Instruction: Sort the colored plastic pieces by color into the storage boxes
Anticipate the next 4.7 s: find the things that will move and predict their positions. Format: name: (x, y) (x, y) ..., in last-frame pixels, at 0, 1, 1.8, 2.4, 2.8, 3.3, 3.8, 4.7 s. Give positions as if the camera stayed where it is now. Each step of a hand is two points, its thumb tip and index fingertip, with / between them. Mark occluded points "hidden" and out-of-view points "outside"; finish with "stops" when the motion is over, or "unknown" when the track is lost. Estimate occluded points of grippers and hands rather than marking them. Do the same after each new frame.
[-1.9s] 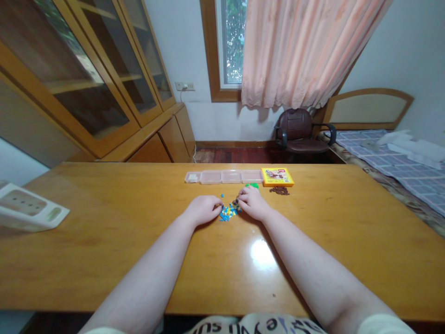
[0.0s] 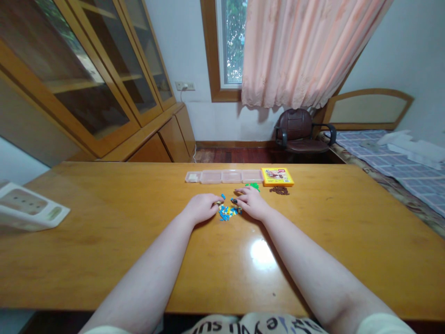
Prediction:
left hand: (217, 205)/(224, 203) (216, 207)/(222, 206) (217, 210)/(226, 207) (215, 209)/(221, 209) (216, 211)/(223, 212) (216, 209)/(224, 207) (216, 212)/(225, 212) (212, 217)/(223, 216)
right hand: (235, 201)/(233, 203) (232, 208)/(228, 207) (233, 205)/(229, 203) (233, 208)/(228, 207) (232, 213)/(229, 212) (231, 210)/(226, 207) stops

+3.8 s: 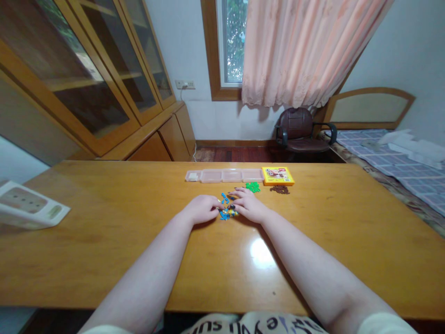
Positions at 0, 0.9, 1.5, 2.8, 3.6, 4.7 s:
small yellow plastic pieces: (228, 212) (227, 211) (221, 204) (226, 211) (218, 208) (216, 208)
left hand: (216, 211)/(225, 211) (212, 217)/(223, 215) (214, 218)/(225, 205) (214, 220)/(222, 206) (212, 213)/(218, 198) (217, 224)/(222, 212)
right hand: (232, 208)/(228, 208) (232, 208)/(227, 205) (230, 216)/(225, 213) (234, 206)/(230, 208) (227, 217)/(222, 208) (232, 206)/(230, 208)

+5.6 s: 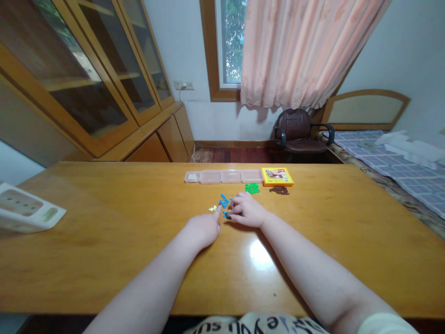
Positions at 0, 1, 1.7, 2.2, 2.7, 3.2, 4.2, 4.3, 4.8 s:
small yellow plastic pieces: (213, 209) (219, 210) (220, 211) (224, 214) stops
left hand: (217, 224)/(221, 208) (222, 226)/(224, 211) (226, 228)/(233, 218) (227, 225)/(235, 214) (223, 221)/(225, 213) (223, 220)/(227, 213) (225, 220)/(231, 210) (224, 217)/(229, 207) (226, 222)/(232, 218)
right hand: (229, 218)/(230, 218) (232, 205)/(235, 211) (237, 199)/(240, 211) (235, 201)/(239, 212) (234, 202)/(237, 209) (232, 206)/(235, 211) (235, 200)/(237, 206) (233, 203)/(236, 209) (233, 203)/(235, 209)

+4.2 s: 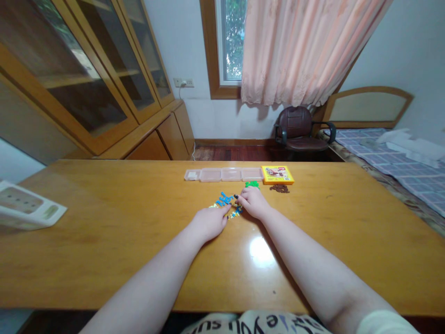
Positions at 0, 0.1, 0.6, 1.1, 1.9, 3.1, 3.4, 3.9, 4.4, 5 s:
left hand: (226, 217)/(231, 208) (225, 215)/(229, 205) (226, 220)/(232, 216) (224, 219)/(224, 220) (225, 218)/(227, 218) (227, 217)/(236, 208) (225, 216)/(233, 212) (226, 219)/(233, 217) (226, 217)/(235, 214) (225, 215)/(233, 208)
right hand: (235, 198)/(238, 204) (233, 201)/(236, 208) (233, 201)/(235, 208) (233, 207)/(239, 215) (232, 205)/(236, 211) (237, 198)/(243, 209) stops

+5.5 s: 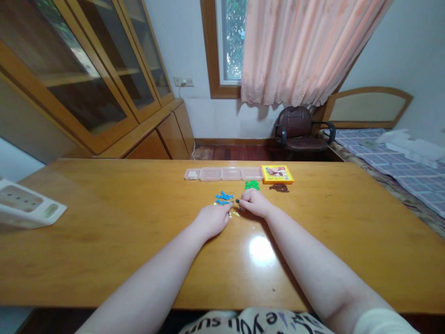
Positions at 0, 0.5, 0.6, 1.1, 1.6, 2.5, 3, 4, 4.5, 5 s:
left hand: (227, 214)/(233, 206) (228, 218)/(235, 214) (226, 217)/(232, 213) (227, 218)/(234, 213) (226, 213)/(232, 206) (221, 209)/(224, 202) (212, 210)/(212, 209) (220, 211)/(220, 213) (221, 210)/(225, 202) (219, 208)/(222, 208)
right hand: (237, 200)/(244, 211) (243, 189)/(244, 200) (242, 190)/(243, 199) (239, 195)/(239, 202) (236, 198)/(234, 199) (239, 193)/(240, 202) (233, 206)/(234, 211) (233, 207)/(229, 206) (231, 208)/(227, 204) (234, 201)/(233, 205)

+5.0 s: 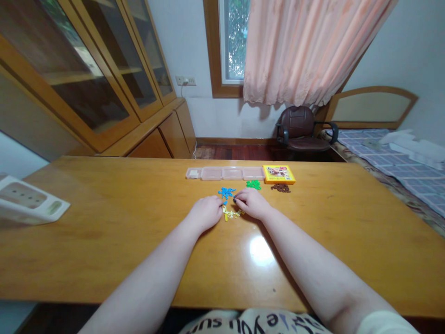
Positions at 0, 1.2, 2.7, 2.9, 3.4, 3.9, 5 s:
small blue plastic pieces: (227, 193) (230, 188) (231, 186) stops
left hand: (219, 207)/(223, 207) (220, 197)/(224, 193) (227, 200)/(228, 194) (230, 203)/(232, 197) (229, 198)/(231, 191) (228, 198)/(229, 187) (247, 225)/(248, 207)
right hand: (235, 201)/(234, 204) (233, 202)/(229, 196) (237, 196)/(236, 196) (234, 199)/(233, 198) (233, 200)/(232, 194) (235, 197)/(234, 197) (254, 180)/(249, 182)

